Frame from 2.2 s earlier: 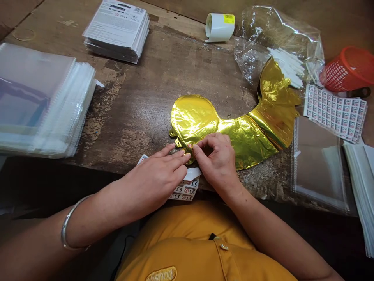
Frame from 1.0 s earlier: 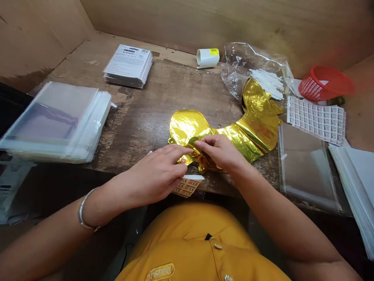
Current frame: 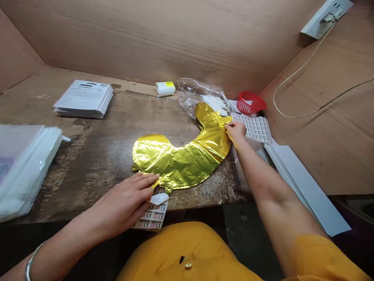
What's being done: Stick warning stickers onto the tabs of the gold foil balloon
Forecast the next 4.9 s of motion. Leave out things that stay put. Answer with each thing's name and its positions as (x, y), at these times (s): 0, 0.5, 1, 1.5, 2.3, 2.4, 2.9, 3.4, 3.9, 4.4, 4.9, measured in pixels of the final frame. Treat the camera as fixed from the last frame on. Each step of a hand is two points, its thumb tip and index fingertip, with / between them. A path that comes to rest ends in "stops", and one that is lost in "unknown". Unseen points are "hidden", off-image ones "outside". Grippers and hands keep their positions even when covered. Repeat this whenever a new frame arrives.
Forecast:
sheet of CE warning stickers: (151, 215) (146, 231) (144, 230) (141, 232) (148, 217) (148, 217) (148, 217) (148, 217) (146, 217) (148, 216) (154, 211)
gold foil balloon: (181, 164) (181, 164) (181, 164) (181, 164) (183, 160) (182, 160) (181, 161) (177, 158) (178, 163) (177, 160) (175, 164)
left hand: (149, 199)/(151, 202) (153, 206)/(151, 210) (152, 213)/(152, 213) (152, 212)/(153, 212) (138, 203)/(143, 205) (138, 204)/(144, 206) (138, 204)/(143, 207) (138, 203)/(143, 206) (136, 203)/(136, 205) (139, 204)/(136, 207) (143, 204)/(144, 206)
right hand: (227, 123)/(225, 125) (160, 207)/(158, 205) (158, 200)/(154, 197) (158, 208)/(152, 207) (156, 172)/(157, 176) (157, 172)/(158, 176) (156, 173)/(157, 176) (165, 168)/(162, 165) (157, 179)/(154, 181) (163, 172)/(162, 174) (156, 197)/(156, 189)

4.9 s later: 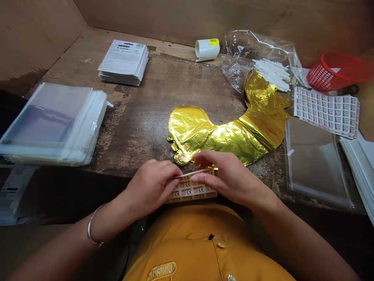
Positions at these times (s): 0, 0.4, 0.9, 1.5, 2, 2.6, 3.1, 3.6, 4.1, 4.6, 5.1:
sheet of CE warning stickers: (191, 187) (166, 217) (252, 108) stops
left hand: (179, 178)/(180, 179) (169, 152)/(173, 151) (182, 148)/(186, 144) (185, 148)/(186, 147) (186, 146)/(187, 147) (186, 146)/(188, 146) (187, 147)/(190, 137) (181, 153)/(184, 149) (180, 165)/(187, 159) stops
right hand: (193, 174)/(193, 166) (201, 209)/(201, 221) (271, 107)/(274, 108) (192, 156)/(191, 156) (192, 153)/(192, 147) (192, 150)/(191, 152) (196, 147)/(196, 145) (203, 143)/(203, 147) (193, 148)/(194, 154) (193, 149)/(194, 154) (194, 149)/(198, 146)

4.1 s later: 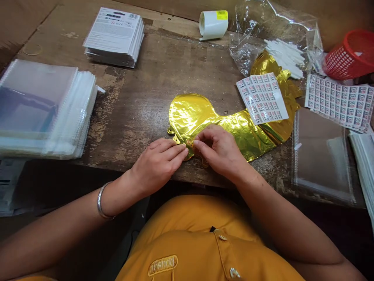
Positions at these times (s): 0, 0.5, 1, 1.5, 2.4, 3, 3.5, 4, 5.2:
sheet of CE warning stickers: (262, 98) (262, 98) (262, 98) (262, 96) (200, 195) (191, 194) (203, 183) (197, 184) (196, 184)
gold foil balloon: (237, 133) (237, 134) (239, 133) (223, 137) (253, 135) (233, 136) (240, 129) (236, 113) (275, 94)
left hand: (181, 159)/(189, 153) (182, 159)/(189, 152) (184, 158)/(190, 154) (184, 156)/(190, 148) (201, 183)/(198, 174) (165, 195)/(181, 195) (193, 171)/(198, 174) (188, 168)/(192, 173) (197, 173)/(192, 174)
right hand: (196, 140)/(197, 147) (196, 142)/(197, 147) (196, 142)/(201, 138) (292, 106)/(288, 101) (236, 184)/(227, 186) (188, 155)/(185, 159) (203, 143)/(199, 138) (250, 115)/(246, 115) (210, 173)/(208, 164)

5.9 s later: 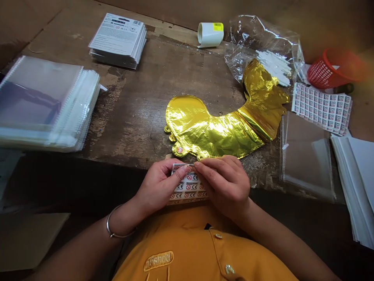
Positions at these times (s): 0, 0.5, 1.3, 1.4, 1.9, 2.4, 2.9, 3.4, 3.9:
gold foil balloon: (223, 134) (223, 134) (223, 134) (223, 134) (223, 134) (227, 127) (227, 130) (226, 131) (230, 128)
left hand: (190, 167)/(192, 175) (190, 166)/(188, 176) (189, 165)/(188, 173) (189, 166)/(189, 172) (187, 164)/(189, 171) (180, 165)/(183, 165) stops
right hand: (200, 172)/(195, 166) (198, 172)/(195, 163) (198, 170)/(193, 163) (200, 172)/(191, 167) (199, 173)/(195, 172) (191, 138)/(194, 141) (189, 139)/(191, 143) (189, 140)/(190, 144) (204, 128)/(201, 123)

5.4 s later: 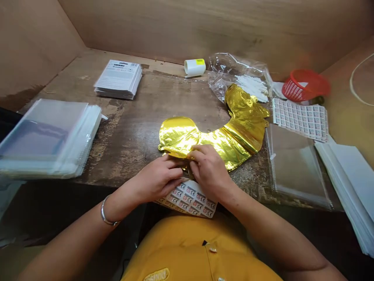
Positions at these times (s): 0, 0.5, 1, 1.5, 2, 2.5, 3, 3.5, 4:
sheet of CE warning stickers: (188, 199) (188, 198) (186, 194) (182, 201) (183, 201) (179, 201) (177, 202) (175, 208) (176, 209)
gold foil balloon: (219, 145) (244, 118) stops
left hand: (183, 180)/(180, 183) (178, 179)/(180, 181) (180, 183)/(180, 182) (182, 187)/(182, 188) (180, 187)/(183, 186) (180, 187)/(181, 188) (183, 188)/(180, 185) (180, 187)/(178, 189) (178, 191)/(178, 193)
right hand: (190, 164)/(185, 159) (272, 100)/(267, 108) (197, 187)/(200, 194) (183, 184)/(182, 180) (183, 185)/(182, 180) (184, 192)/(178, 188) (182, 183)/(177, 179) (180, 187)/(175, 183) (184, 187)/(177, 189)

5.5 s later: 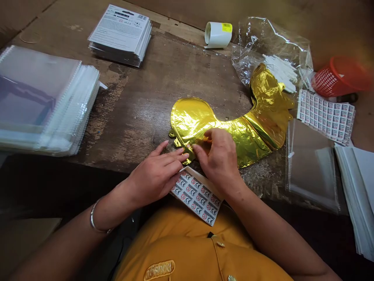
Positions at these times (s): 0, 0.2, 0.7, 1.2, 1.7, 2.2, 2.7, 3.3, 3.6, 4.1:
sheet of CE warning stickers: (196, 195) (195, 199) (197, 198) (205, 199) (202, 196) (199, 196) (204, 196) (218, 195) (217, 195) (219, 208)
gold foil balloon: (237, 139) (234, 140) (247, 139) (258, 138) (259, 141) (271, 95) (336, 111) stops
left hand: (179, 173)/(186, 170) (180, 173)/(185, 170) (176, 174)/(176, 172) (191, 172)/(189, 170) (189, 172)/(186, 172) (185, 171)/(186, 172) (187, 175)/(187, 176) (188, 181)/(179, 185) (185, 190)/(167, 163) (195, 199)/(192, 189)
right hand: (201, 143)/(203, 138) (194, 157)/(186, 149) (199, 146)/(198, 150) (202, 141)/(203, 145) (199, 149)/(203, 137) (268, 96)/(271, 101) (289, 102)/(283, 100) (259, 184)/(260, 166) (255, 185)/(266, 145) (252, 198)/(251, 189)

